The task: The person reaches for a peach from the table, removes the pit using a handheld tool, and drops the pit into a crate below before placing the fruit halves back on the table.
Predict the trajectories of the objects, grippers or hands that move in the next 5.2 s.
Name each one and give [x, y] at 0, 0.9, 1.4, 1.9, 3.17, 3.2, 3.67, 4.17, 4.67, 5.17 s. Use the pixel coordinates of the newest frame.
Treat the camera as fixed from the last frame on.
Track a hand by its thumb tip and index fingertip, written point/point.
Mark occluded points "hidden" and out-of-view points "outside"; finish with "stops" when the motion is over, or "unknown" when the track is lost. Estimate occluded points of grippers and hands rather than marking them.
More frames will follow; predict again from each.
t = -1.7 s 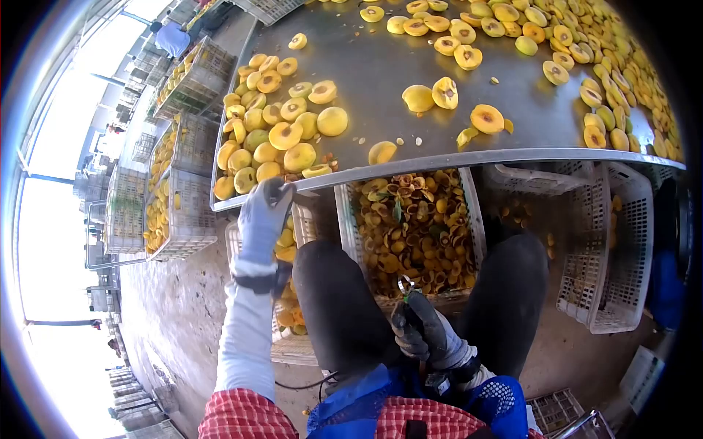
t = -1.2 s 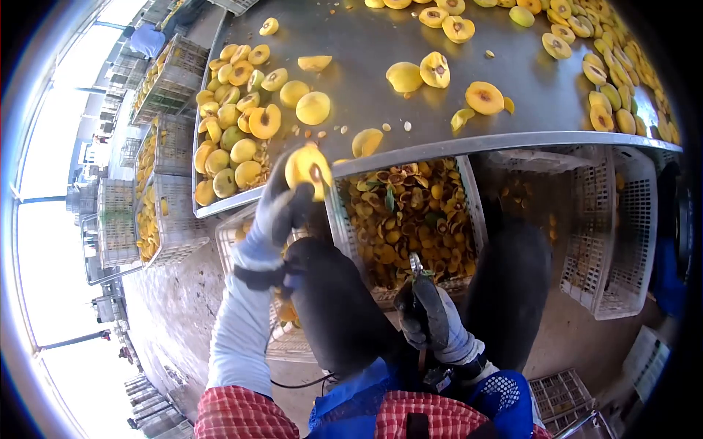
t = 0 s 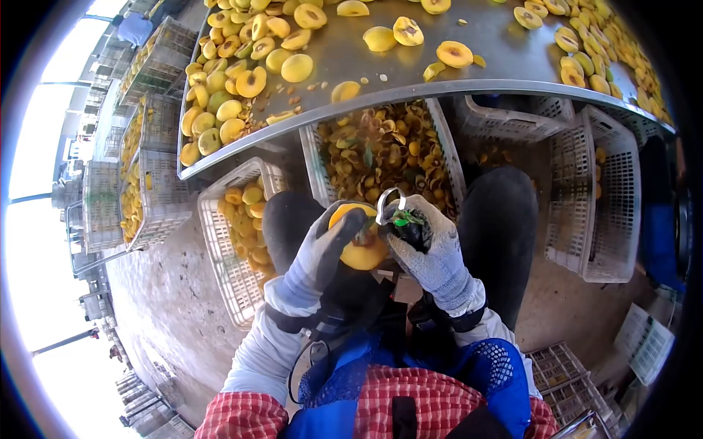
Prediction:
green-collared pitting tool: [398, 215] [394, 237] [385, 258] [372, 222] [405, 226] [406, 227] [403, 242] [402, 230] [395, 199] [443, 175]
yellow peach half: [358, 235] [376, 223] [389, 232] hidden hidden hidden hidden hidden hidden hidden
yellow peach half: hidden [299, 99] [299, 99] [299, 99] [382, 200] [383, 202] [388, 221] [248, 207] hidden hidden
yellow peach half: hidden [348, 74] [348, 74] [348, 74] [348, 74] [348, 74] [348, 74] [348, 74] [365, 65] [406, 177]
left hand: [356, 213]/[367, 209] [369, 215]/[376, 194] [362, 209]/[397, 207] [273, 157]/[260, 143] [379, 194]/[383, 180] [380, 196]/[385, 182] [388, 213]/[396, 202] [270, 211]/[239, 197] [377, 79]/[346, 58] [409, 205]/[390, 143]
right hand: [390, 232]/[397, 211] [393, 253]/[381, 246] [401, 243]/[387, 284] [383, 225]/[362, 250] [396, 242]/[388, 232] [396, 244]/[388, 234] [404, 249]/[384, 274] [416, 230]/[394, 263] [401, 209]/[384, 222] [425, 187]/[412, 188]

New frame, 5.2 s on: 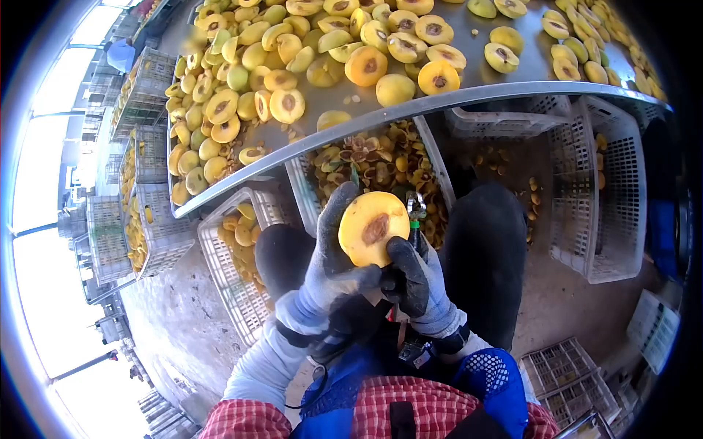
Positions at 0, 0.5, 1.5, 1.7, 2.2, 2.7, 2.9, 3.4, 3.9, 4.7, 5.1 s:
green-collared pitting tool: [415, 219] [383, 282] [358, 272] [350, 261] [394, 216] [381, 258] [384, 266] [382, 278] [383, 282] [367, 311] [364, 281]
yellow peach half: [373, 228] [359, 267] [221, 249] hidden hidden hidden hidden hidden hidden hidden hidden
yellow peach half: [287, 105] [287, 105] [287, 105] [287, 105] [356, 198] [359, 243] [359, 251] [356, 262] [358, 269] [375, 282] [222, 246]
left hand: [373, 266]/[353, 194] [345, 267]/[340, 238] [218, 242]/[208, 234] [269, 141]/[244, 125] [355, 207]/[344, 158] [336, 233]/[346, 213] [343, 240]/[350, 221] [340, 259]/[345, 235] [344, 270]/[343, 243] [351, 267]/[381, 254] [225, 242]/[214, 233]
right hand: [394, 239]/[384, 234] [373, 298]/[379, 288] [365, 279]/[349, 301] [351, 275]/[343, 279] [383, 234]/[381, 223] [374, 274]/[379, 261] [375, 279]/[376, 267] [377, 296]/[375, 277] [378, 304]/[377, 284] [379, 299]/[365, 332] [379, 277]/[365, 312]

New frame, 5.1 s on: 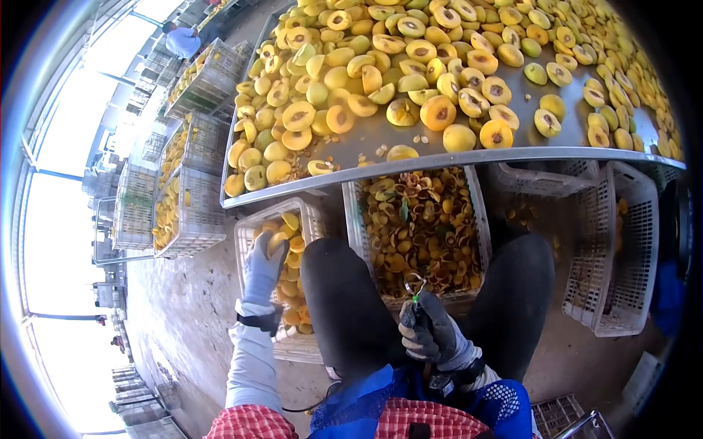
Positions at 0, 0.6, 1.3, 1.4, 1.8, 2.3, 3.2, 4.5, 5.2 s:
green-collared pitting tool: [415, 294] [424, 257] [434, 284] [436, 285] [439, 294] [442, 313] [429, 262] [434, 289] [428, 315]
yellow peach half: [297, 138] [316, 142] [414, 259] [419, 265] [430, 278] [422, 285] hidden hidden hidden
yellow peach half: [299, 115] [299, 115] [299, 115] [299, 115] [299, 115] [299, 115] [307, 132] [421, 285] [430, 301]
peach pit: hidden hidden [415, 263] [423, 270] [432, 281] [442, 292] hidden hidden hidden
peach pit: hidden hidden hidden hidden hidden hidden hidden [427, 281] [428, 299]
left hand: [282, 239]/[272, 228] [318, 143]/[309, 129] [408, 249]/[414, 243] [413, 258]/[418, 248] [421, 274]/[425, 261] [403, 258]/[428, 259] [309, 130]/[299, 127] [416, 272]/[414, 251] [424, 280]/[439, 264]
right hand: [429, 293]/[411, 321] [430, 265]/[413, 281] [424, 292]/[429, 283] [426, 299]/[429, 290] [434, 303]/[419, 310] [453, 297]/[438, 337] [422, 277]/[419, 268] [428, 308]/[425, 294] [438, 308]/[420, 340]

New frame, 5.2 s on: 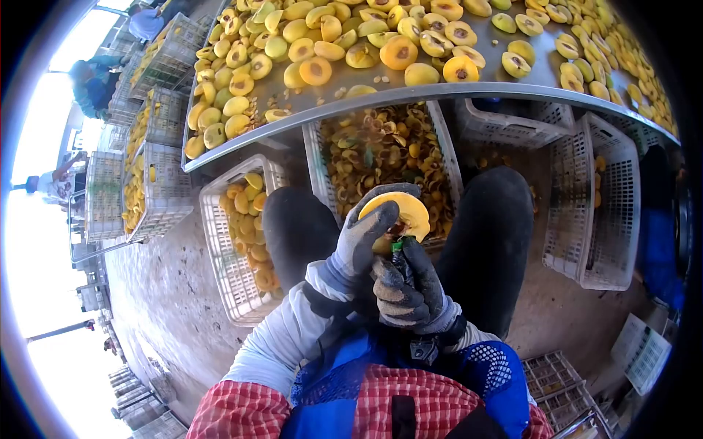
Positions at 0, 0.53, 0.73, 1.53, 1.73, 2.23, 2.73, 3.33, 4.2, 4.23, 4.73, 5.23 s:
green-collared pitting tool: [398, 247] [398, 236] [368, 252] [380, 246] [377, 228] [405, 193] [401, 207] [401, 245] [400, 190] [401, 189] [406, 205] [404, 236]
yellow peach half: [395, 221] [361, 221] [310, 223] [252, 232] hidden hidden hidden hidden hidden hidden hidden hidden
orange-yellow peach half: [316, 71] [316, 71] [316, 71] [316, 71] [316, 71] [325, 76] [394, 177] [409, 220] hidden hidden hidden hidden
yellow peach half: [330, 50] [330, 50] [330, 50] [330, 50] [330, 50] [330, 50] [330, 50] [330, 50] [335, 58] [336, 64] [403, 179] [411, 209]
peach pit: [395, 228] [400, 217] [366, 234] hidden hidden hidden hidden hidden hidden hidden hidden hidden
left hand: [388, 204]/[404, 189] [331, 204]/[358, 196] [296, 213]/[310, 194] [245, 226]/[241, 211] [257, 200]/[234, 184] [329, 79]/[316, 64] [377, 166]/[384, 155] [381, 198]/[408, 197] [343, 65]/[332, 53] [346, 65]/[335, 53] [388, 156]/[401, 153] [396, 184]/[410, 184]
right hand: [408, 239]/[390, 275] [409, 232]/[388, 267] [380, 246]/[366, 286] [394, 247]/[377, 287] [393, 227]/[373, 263] [414, 202]/[393, 225] [398, 226]/[398, 213] [414, 242]/[390, 283] [411, 200]/[387, 223] [413, 199]/[389, 221] [405, 220]/[403, 202] [412, 236]/[391, 271]

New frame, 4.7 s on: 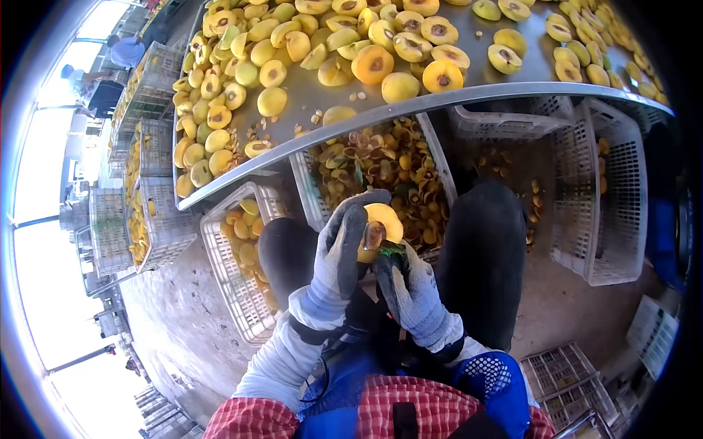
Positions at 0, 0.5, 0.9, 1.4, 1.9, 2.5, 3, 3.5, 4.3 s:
green-collared pitting tool: [388, 250] [385, 288] [384, 272] [376, 230] [395, 220] [388, 260] [385, 274] [390, 279] [391, 283]
yellow peach half: [379, 229] [389, 262] [223, 240] hidden hidden hidden hidden hidden hidden
yellow peach half: [272, 101] [272, 101] [272, 101] [276, 98] [356, 235] [370, 246] [368, 256] [377, 258] [338, 261]
peach pit: hidden hidden hidden hidden [355, 236] [373, 252] [373, 265] [381, 271] [402, 261]
left hand: [360, 209]/[377, 196] [368, 243]/[388, 231] [231, 236]/[221, 224] [286, 104]/[276, 83] [348, 226]/[333, 192] [370, 237]/[368, 219] [348, 248]/[360, 232] [364, 253]/[372, 231] [304, 249]/[325, 239]
right hand: [387, 267]/[385, 246] [394, 286]/[374, 322] [400, 272]/[375, 306] [387, 240]/[365, 267] [371, 250]/[371, 229] [384, 283]/[394, 273] [386, 294]/[387, 280] [385, 299]/[377, 282] [404, 275]/[386, 313]

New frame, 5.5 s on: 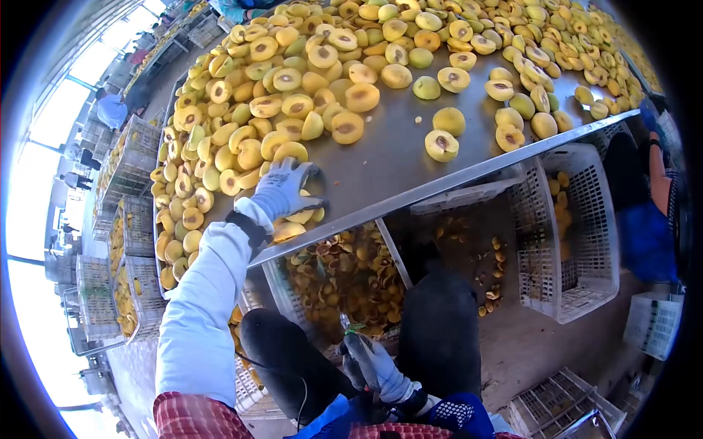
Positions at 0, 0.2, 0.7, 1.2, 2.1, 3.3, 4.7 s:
green-collared pitting tool: [348, 327] [356, 327] [346, 350] [333, 374] [342, 376] [340, 339] [344, 365]
yellow peach half: hidden [264, 196] [316, 373] [312, 373] [317, 376] hidden hidden
yellow peach half: [288, 230] [281, 235] [281, 235] [281, 235] [281, 235] [288, 221] [325, 355]
left hand: [320, 197]/[314, 164] [284, 204]/[281, 177] [310, 377]/[310, 336] [290, 368]/[305, 351] [310, 371]/[313, 354] [291, 232]/[289, 212] [310, 364]/[315, 346]
right hand: [352, 338]/[343, 351] [358, 338]/[347, 349] [335, 376]/[328, 359] [330, 387]/[338, 378] [341, 394]/[335, 377] [349, 344]/[333, 365] [341, 382]/[340, 366]

